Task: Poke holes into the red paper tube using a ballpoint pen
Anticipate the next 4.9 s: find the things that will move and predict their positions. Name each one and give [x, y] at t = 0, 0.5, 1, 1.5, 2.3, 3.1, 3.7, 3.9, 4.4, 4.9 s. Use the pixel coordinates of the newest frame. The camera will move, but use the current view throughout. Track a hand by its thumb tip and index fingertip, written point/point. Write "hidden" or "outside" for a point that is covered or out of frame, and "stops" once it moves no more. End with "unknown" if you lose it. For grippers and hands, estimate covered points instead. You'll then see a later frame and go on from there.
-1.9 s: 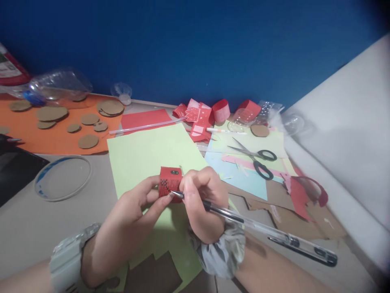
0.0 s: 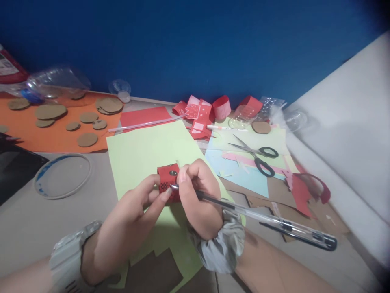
clear ballpoint pen with black ink: [253, 215] [253, 213] [253, 210] [253, 208] [253, 209] [254, 207] [251, 201] [252, 203] [251, 202] [247, 202]

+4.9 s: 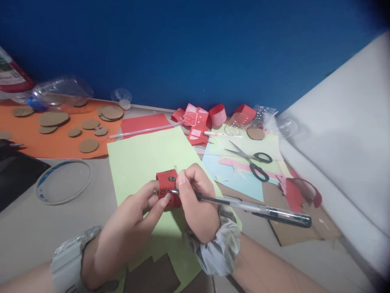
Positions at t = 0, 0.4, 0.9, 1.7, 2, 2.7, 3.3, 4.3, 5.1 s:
clear ballpoint pen with black ink: [241, 206] [242, 207] [245, 217] [245, 217] [246, 219] [246, 219] [245, 211] [247, 219] [245, 217]
left hand: [170, 193]/[173, 193] [170, 191]/[171, 193] [171, 196]/[166, 204] [173, 195]/[171, 194] [172, 194]/[171, 194] [172, 194]/[172, 194] [173, 193]/[174, 191] [170, 193]/[173, 195] [169, 194]/[171, 199]

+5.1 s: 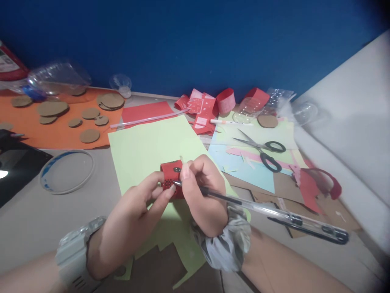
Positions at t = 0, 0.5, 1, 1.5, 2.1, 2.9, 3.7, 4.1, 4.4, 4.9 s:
left hand: [174, 185]/[176, 190] [173, 186]/[176, 190] [174, 185]/[177, 188] [175, 185]/[178, 187] [175, 189]/[173, 189] [172, 190]/[166, 197] [171, 188]/[166, 197] [170, 189]/[164, 198] [171, 188]/[165, 198] [170, 188]/[166, 195]
right hand: [181, 166]/[193, 186] [182, 167]/[194, 186] [183, 169]/[193, 185] [183, 168]/[194, 185] [182, 171]/[194, 188] stops

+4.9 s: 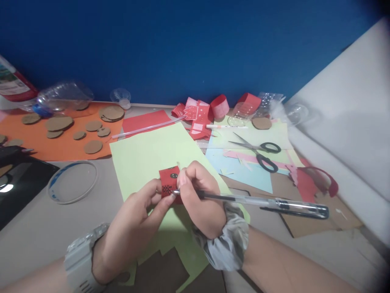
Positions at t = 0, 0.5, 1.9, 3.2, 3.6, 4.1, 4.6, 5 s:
clear ballpoint pen with black ink: [251, 201] [253, 207] [246, 197] [246, 194] [246, 195] [245, 195] [253, 211] [253, 207]
left hand: [170, 193]/[167, 200] [174, 190]/[177, 184] [176, 189]/[178, 184] [175, 189]/[179, 186] [175, 190]/[177, 188] stops
right hand: [178, 178]/[189, 190] [183, 170]/[191, 187] [181, 168]/[188, 184] [183, 166]/[189, 185] [182, 166]/[189, 184] [181, 168]/[188, 184] [184, 172]/[189, 190] [180, 177]/[188, 192]

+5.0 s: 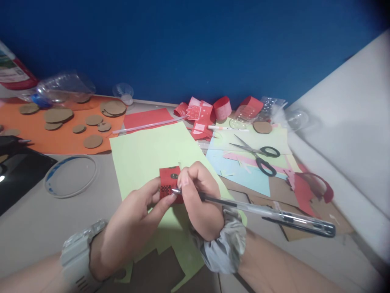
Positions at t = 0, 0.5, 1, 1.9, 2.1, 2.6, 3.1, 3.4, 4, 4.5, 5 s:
clear ballpoint pen with black ink: [253, 210] [255, 210] [253, 207] [254, 208] [253, 208] [253, 207] [250, 203] [250, 204] [254, 202] [255, 207] [255, 205]
left hand: [176, 191]/[178, 189] [176, 191]/[176, 196] [176, 191]/[181, 184] [177, 190]/[178, 192] [175, 191]/[174, 198] [176, 191]/[177, 191] [174, 191]/[172, 199] [176, 191]/[177, 192] [176, 193]/[179, 190] [174, 191]/[171, 201] [172, 192]/[169, 200]

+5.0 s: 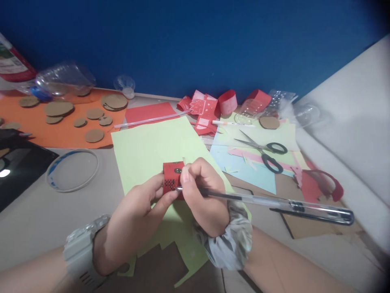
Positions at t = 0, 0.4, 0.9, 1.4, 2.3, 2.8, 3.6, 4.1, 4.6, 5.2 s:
clear ballpoint pen with black ink: [265, 203] [264, 202] [263, 199] [260, 198] [259, 195] [282, 237] [273, 225] [272, 222] [269, 220] [270, 215]
left hand: [175, 188]/[172, 196] [175, 188]/[169, 199] [178, 188]/[176, 192] [178, 188]/[178, 189] [179, 187]/[179, 188] [175, 188]/[168, 203] [174, 189]/[170, 201] [173, 190]/[168, 202] stops
right hand: [181, 172]/[193, 189] [181, 171]/[193, 188] [181, 172]/[193, 187] [181, 173]/[193, 187] [182, 171]/[193, 186] [188, 181]/[199, 199] [179, 176]/[192, 192] [179, 174]/[192, 191] stops

